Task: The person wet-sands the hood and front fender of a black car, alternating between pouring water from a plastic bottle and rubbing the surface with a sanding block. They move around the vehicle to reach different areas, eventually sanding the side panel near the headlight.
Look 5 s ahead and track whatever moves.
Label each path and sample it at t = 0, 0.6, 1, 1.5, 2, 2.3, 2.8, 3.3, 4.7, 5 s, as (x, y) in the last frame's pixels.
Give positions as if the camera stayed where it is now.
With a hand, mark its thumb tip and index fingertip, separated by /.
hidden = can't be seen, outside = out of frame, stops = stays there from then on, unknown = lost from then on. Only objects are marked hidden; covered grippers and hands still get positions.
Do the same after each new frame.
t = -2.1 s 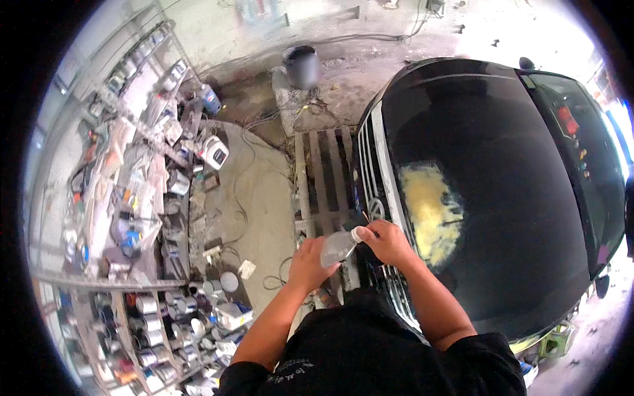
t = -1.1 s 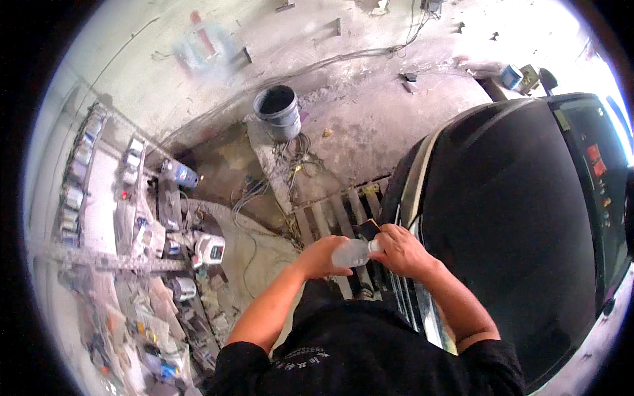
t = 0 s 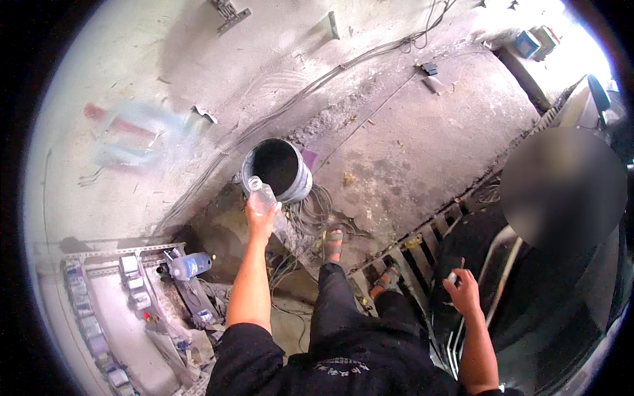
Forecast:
clear plastic bottle: (263, 199) (281, 182) hidden hidden hidden hidden hidden (274, 181) (472, 372) outside
white bottle cap: (453, 278) (420, 339) (402, 332) (402, 338) hidden hidden hidden hidden hidden hidden
yellow sanding block with dark sandpaper: (456, 266) (417, 340) (397, 333) (397, 339) hidden hidden hidden hidden outside outside
left hand: (277, 205)/(259, 193) (290, 187)/(278, 183) (289, 196)/(279, 192) (289, 196)/(280, 191) (291, 197)/(281, 192) (291, 196)/(282, 191) (292, 194)/(283, 189) (285, 184)/(275, 179) (456, 381)/(479, 373) outside
right hand: (445, 283)/(455, 272) (414, 341)/(419, 334) (404, 328)/(402, 333) (394, 341)/(402, 338) (394, 331)/(399, 335) (395, 335)/(402, 339) (397, 331)/(403, 334) (400, 325)/(405, 328) outside outside

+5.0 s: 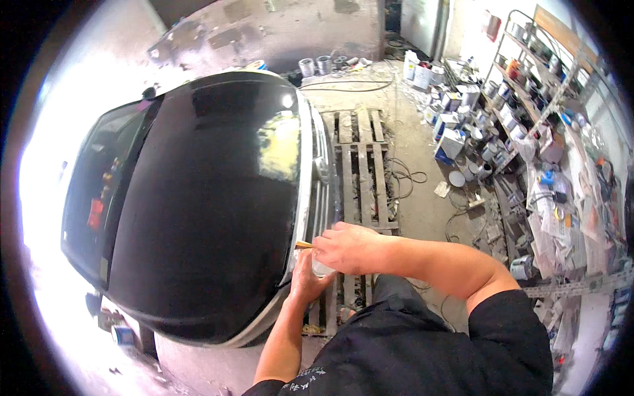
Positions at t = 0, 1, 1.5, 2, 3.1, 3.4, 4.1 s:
clear plastic bottle: (322, 266) (338, 113) (318, 89) (306, 80) (230, 89) (222, 96) (220, 95)
white bottle cap: hidden hidden (317, 65) (300, 53) (253, 88) (242, 99) (237, 99)
yellow sanding block with dark sandpaper: (305, 246) (338, 80) (316, 59) (295, 50) (307, 76) (297, 83) (268, 94)
left hand: (332, 271)/(318, 248) (346, 121)/(333, 107) (327, 92)/(312, 86) (315, 80)/(300, 76) (236, 83)/(224, 93) (225, 91)/(216, 99) (221, 89)/(213, 97)
right hand: (333, 261)/(323, 254) (341, 95)/(347, 91) (317, 67)/(321, 65) (304, 55)/(302, 53) (306, 78)/(305, 76) (294, 85)/(296, 84) (275, 95)/(267, 89)

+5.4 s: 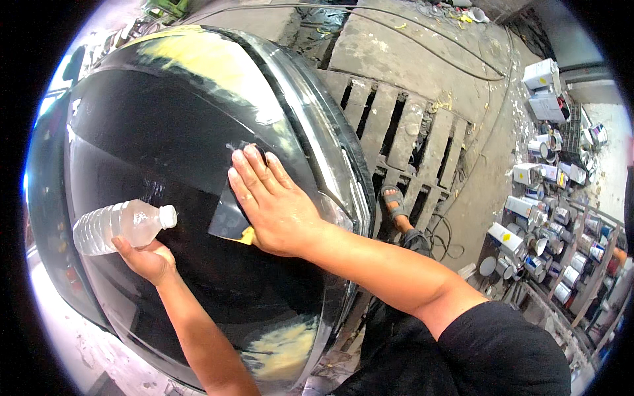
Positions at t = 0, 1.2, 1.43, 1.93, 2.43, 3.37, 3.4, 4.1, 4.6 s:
clear plastic bottle: (121, 227) (119, 233) (118, 234) (120, 234) (120, 232) (122, 250) (123, 247) (120, 263) (113, 251)
white bottle cap: (167, 217) (166, 216) (166, 217) (165, 216) (164, 207) (149, 190) (148, 188) (124, 203) (124, 194)
yellow sanding block with dark sandpaper: (236, 210) (257, 219) (265, 242) (271, 254) (221, 234) (226, 220) (203, 210) (160, 191) (145, 182)
left hand: (113, 240)/(116, 216) (114, 245)/(113, 223) (114, 245)/(112, 223) (114, 245)/(113, 225) (114, 242)/(112, 223) (121, 248)/(115, 237) (120, 247)/(115, 236) (110, 261)/(119, 248) (105, 251)/(111, 248)
right hand: (255, 214)/(237, 169) (275, 223)/(272, 174) (285, 242)/(272, 197) (290, 259)/(283, 213) (246, 243)/(232, 191) (239, 215)/(208, 177) (216, 205)/(186, 167) (167, 189)/(143, 164) (150, 185)/(129, 155)

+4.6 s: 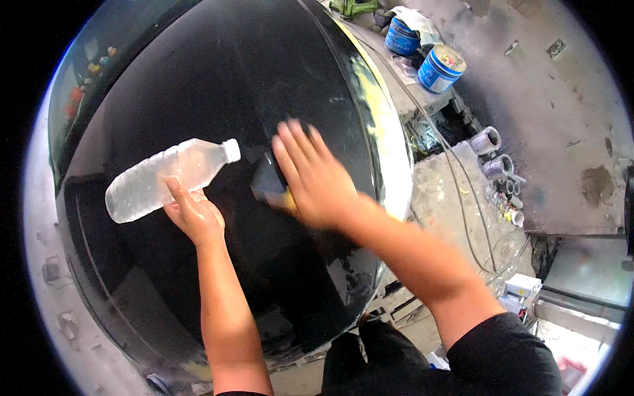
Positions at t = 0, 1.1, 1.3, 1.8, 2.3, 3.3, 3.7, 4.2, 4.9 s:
clear plastic bottle: (168, 179) (178, 174) (183, 168) (184, 165) (180, 165) (173, 163) (170, 157) (179, 154) (182, 168)
white bottle cap: (231, 150) (246, 156) (252, 159) (254, 161) (251, 161) (240, 160) (234, 152) (247, 151) (252, 143)
yellow sanding block with dark sandpaper: (272, 181) (329, 279) (288, 165) (288, 164) (310, 178) (334, 267) (333, 280) (322, 240) (314, 126)
left hand: (167, 179)/(162, 167) (176, 177)/(174, 165) (179, 174)/(179, 161) (182, 170)/(183, 159) (181, 168)/(181, 159) (175, 162)/(174, 153) (175, 156)/(167, 146) (184, 152)/(183, 143) (190, 166)/(181, 156)
right hand: (275, 189)/(279, 140) (337, 276)/(321, 245) (286, 176)/(297, 121) (286, 181)/(298, 124) (306, 178)/(319, 129) (336, 271)/(358, 234) (329, 286)/(356, 252) (315, 248)/(351, 208) (304, 133)/(336, 92)

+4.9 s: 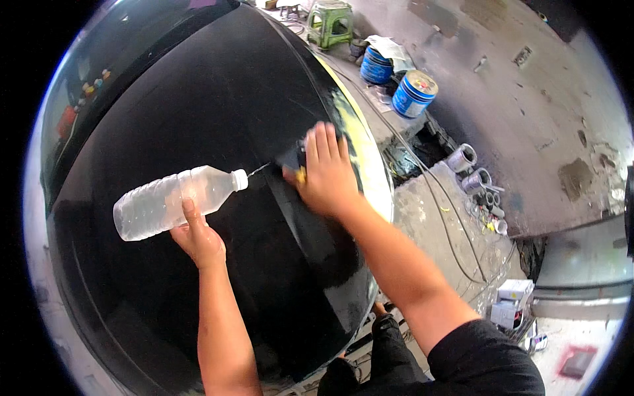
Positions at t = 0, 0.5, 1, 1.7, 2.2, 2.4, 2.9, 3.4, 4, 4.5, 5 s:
clear plastic bottle: (176, 202) (167, 223) (175, 216) (186, 224) (196, 222) (198, 231) (195, 231) (194, 242) (237, 323) (244, 326) (236, 302)
white bottle cap: (240, 179) (221, 198) (231, 191) (231, 174) (232, 163) (230, 174) (227, 175) (225, 181) (256, 254) (268, 261) (270, 238)
yellow sanding block with dark sandpaper: (295, 161) (304, 207) (325, 232) (258, 86) (234, 73) (285, 158) (310, 188) (336, 215) (303, 165) (298, 163) (303, 136)
left hand: (184, 200)/(174, 191) (166, 224)/(165, 217) (182, 217)/(176, 209) (195, 214)/(183, 220) (205, 209)/(190, 220) (205, 225)/(193, 230) (202, 223)/(191, 227) (197, 233)/(190, 235) (244, 319)/(227, 312) (254, 320)/(230, 320) (247, 296)/(221, 293)
right hand: (287, 169)/(314, 129) (308, 207)/(317, 167) (329, 236)/(324, 198) (254, 93)/(253, 62) (242, 88)/(232, 60) (287, 155)/(253, 131) (317, 184)/(279, 178) (335, 201)/(293, 191) (309, 175)/(278, 142) (305, 171)/(288, 131) (305, 147)/(309, 107)

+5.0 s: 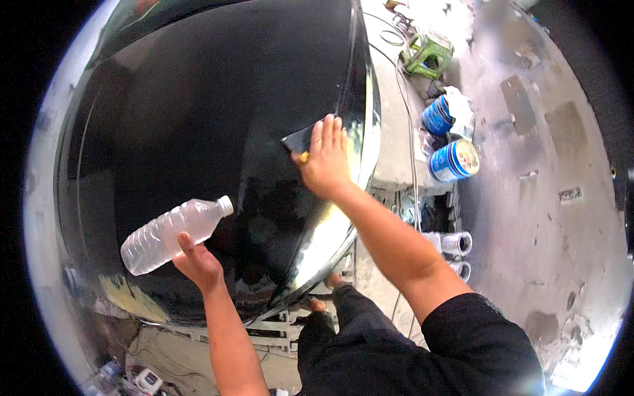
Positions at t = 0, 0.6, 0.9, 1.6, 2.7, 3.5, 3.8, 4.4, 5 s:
clear plastic bottle: (174, 235) (186, 183) (185, 176) (192, 160) (192, 179) (209, 110) (259, 46) (254, 81) (240, 135)
white bottle cap: (225, 206) (239, 172) (239, 166) (248, 159) (244, 172) (257, 93) (297, 30) (285, 57) (262, 88)
yellow sanding block with dark sandpaper: (301, 143) (311, 101) (290, 168) (243, 298) (285, 163) (307, 39) (298, 44) (308, 15) (272, 96)
left hand: (181, 236)/(170, 222) (192, 185)/(186, 174) (200, 173)/(188, 166) (199, 159)/(193, 145) (201, 182)/(194, 172) (230, 104)/(203, 108) (286, 39)/(249, 42) (277, 71)/(244, 78) (265, 116)/(217, 132)
right hand: (297, 152)/(321, 121) (298, 108)/(330, 92) (278, 182)/(315, 151) (248, 304)/(267, 283) (288, 169)/(304, 133) (310, 38)/(323, 22) (300, 45)/(303, 25) (305, 17)/(310, 1) (274, 98)/(260, 71)

